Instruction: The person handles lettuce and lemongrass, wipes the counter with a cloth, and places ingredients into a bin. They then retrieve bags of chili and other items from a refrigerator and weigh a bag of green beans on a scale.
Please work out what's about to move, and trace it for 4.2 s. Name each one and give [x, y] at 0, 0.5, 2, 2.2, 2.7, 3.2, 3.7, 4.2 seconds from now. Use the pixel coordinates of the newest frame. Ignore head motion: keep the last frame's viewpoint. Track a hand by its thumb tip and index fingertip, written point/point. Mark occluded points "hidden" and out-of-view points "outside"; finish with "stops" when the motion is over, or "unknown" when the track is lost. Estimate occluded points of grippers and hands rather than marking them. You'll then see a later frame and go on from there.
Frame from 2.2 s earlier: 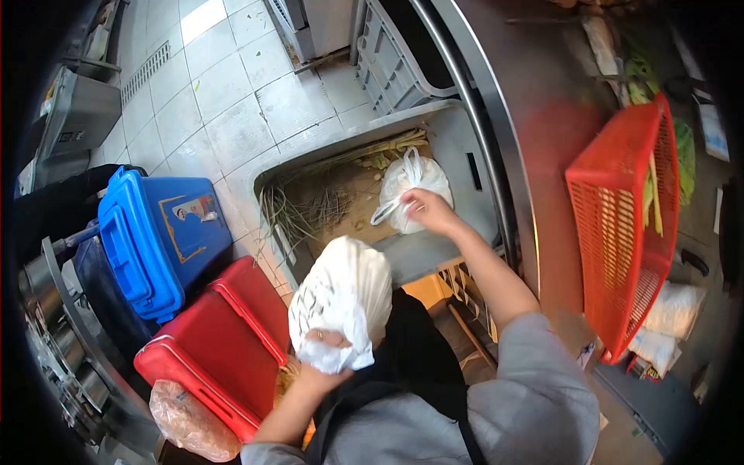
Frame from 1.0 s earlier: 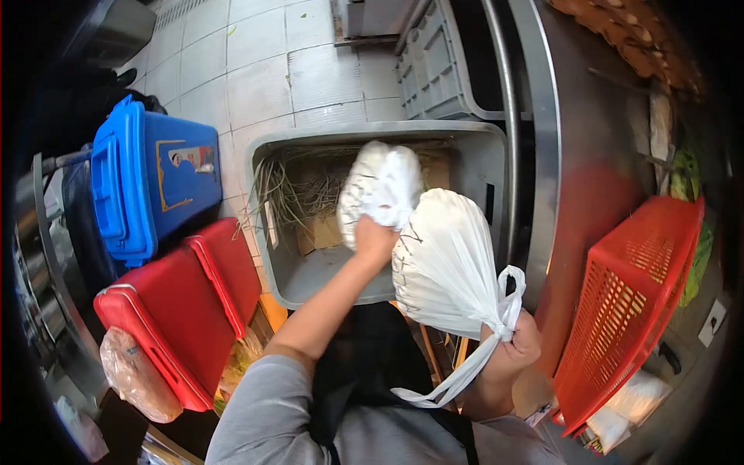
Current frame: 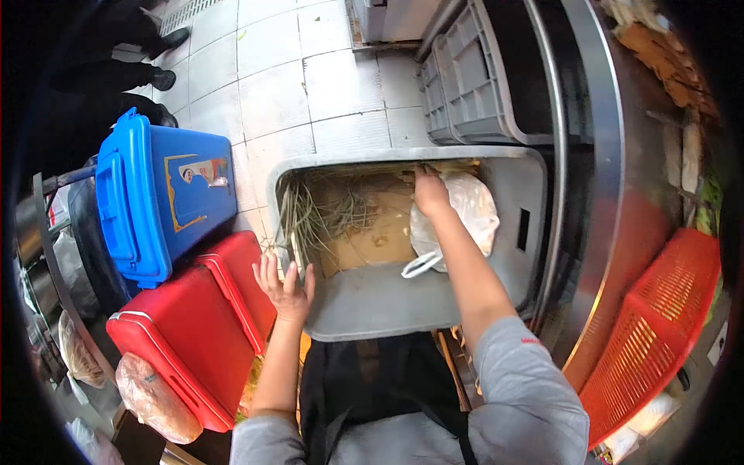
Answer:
bunch of long leafy lemongrass: [372, 173] [359, 198] hidden hidden hidden hidden hidden hidden
left hand: [305, 268]/[294, 264] [311, 268]/[288, 260] outside outside unknown
right hand: [423, 183]/[419, 170] [416, 180]/[417, 176] outside outside unknown

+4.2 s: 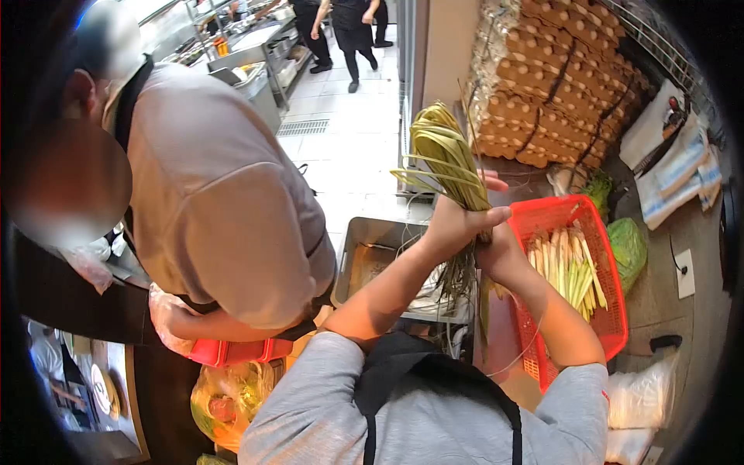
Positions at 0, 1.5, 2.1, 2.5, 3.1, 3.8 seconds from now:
bunch of long leafy lemongrass: [456, 174] [352, 181] [324, 232] [330, 259] [383, 219] [339, 200]
left hand: [504, 216]/[499, 187] [353, 159]/[367, 164] [272, 203]/[291, 206] [286, 209]/[311, 226] [369, 191]/[390, 226] [353, 174]/[359, 191]
right hand: [464, 246]/[458, 213] [394, 241]/[410, 219] [359, 290]/[355, 273] [417, 265]/[434, 265] [480, 297]/[474, 286] [414, 262]/[426, 260]

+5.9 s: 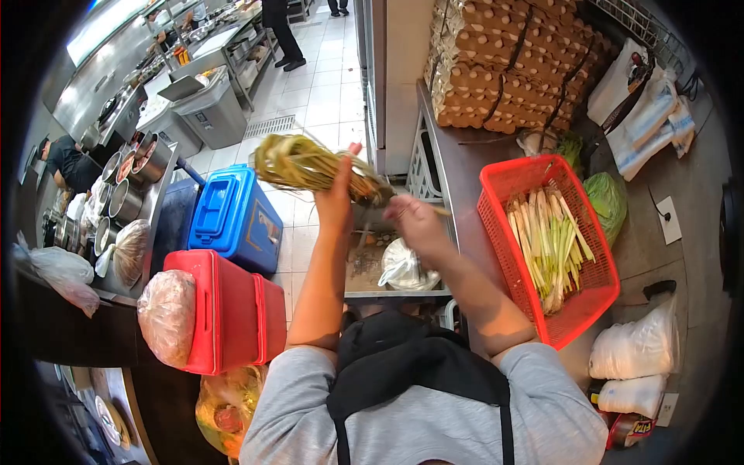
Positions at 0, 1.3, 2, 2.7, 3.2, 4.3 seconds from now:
bunch of long leafy lemongrass: [322, 171] [353, 208] [380, 240] [397, 258] [411, 276] [314, 228]
left hand: [349, 159]/[350, 152] [382, 203]/[380, 194] [397, 256]/[398, 246] [390, 269]/[391, 257] [400, 286]/[399, 269] [336, 237]/[333, 230]
right hand: [392, 199]/[386, 212] [389, 194]/[383, 193] [406, 249]/[398, 239] [399, 244]/[396, 244] [398, 269]/[398, 263] [346, 233]/[345, 230]

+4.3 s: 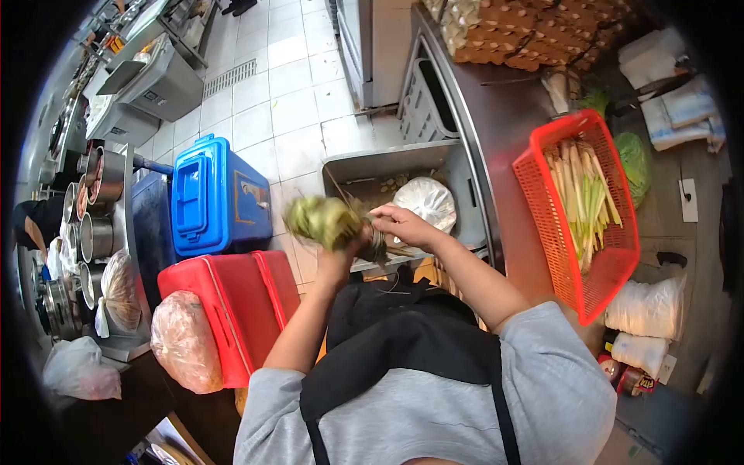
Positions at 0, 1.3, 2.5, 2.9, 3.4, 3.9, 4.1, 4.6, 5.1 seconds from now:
bunch of long leafy lemongrass: [331, 224] [418, 177] [407, 182] stops
left hand: [365, 236]/[358, 224] [374, 170]/[365, 153] [331, 215]/[318, 200] [367, 206]/[360, 178] [457, 291]/[480, 264] [463, 416]/[488, 415] [462, 430]/[484, 433] [464, 440]/[482, 446] [465, 438]/[481, 443]
right hand: [374, 226]/[369, 217] [397, 187]/[405, 188] [412, 179]/[411, 184] [435, 273]/[438, 276] [401, 394]/[395, 393] [362, 419]/[360, 419] [357, 422]/[353, 421] [354, 419]/[350, 417] [354, 415]/[349, 412]

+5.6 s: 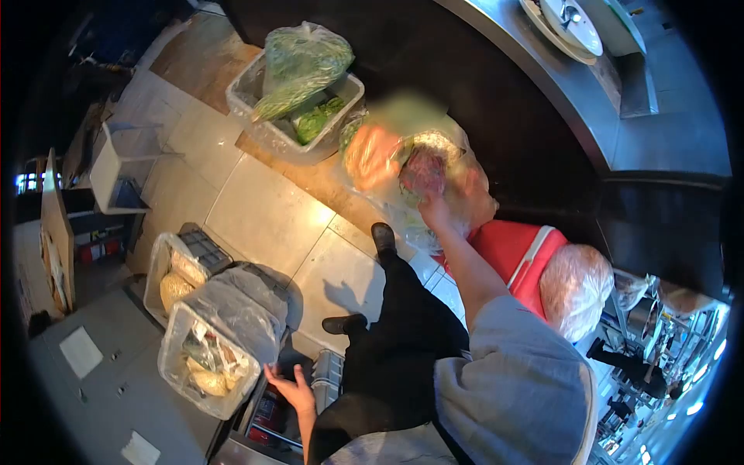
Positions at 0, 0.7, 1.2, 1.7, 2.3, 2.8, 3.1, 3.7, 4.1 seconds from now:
red plastic basket of trimmed lemongrass: outside outside outside outside outside outside outside outside [470, 427]
clear bag of red chilies: [423, 172] [430, 170] [304, 330] outside outside outside stops
left hand: [297, 368]/[265, 364] [331, 324]/[314, 318] [318, 384]/[301, 370] outside outside outside outside outside [516, 424]/[515, 423]
right hand: [417, 203]/[426, 191] [429, 178]/[451, 163] [329, 357]/[301, 327] outside outside outside outside outside [417, 455]/[415, 456]

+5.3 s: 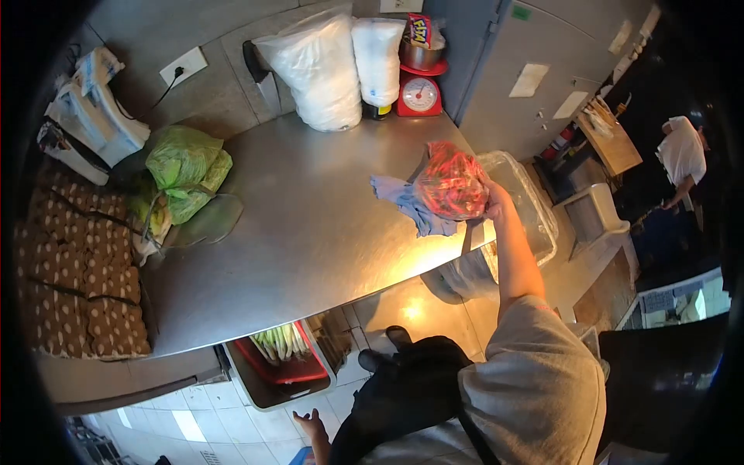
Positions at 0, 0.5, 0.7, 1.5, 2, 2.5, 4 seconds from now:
clear bag of red chilies: [452, 183] [336, 193] [203, 390] outside hidden hidden hidden
left hand: [316, 410]/[293, 410] [333, 403]/[311, 401] [281, 430]/[264, 409] outside unknown
right hand: [480, 169]/[471, 177] [336, 188]/[330, 152] [233, 398]/[197, 369] outside unknown

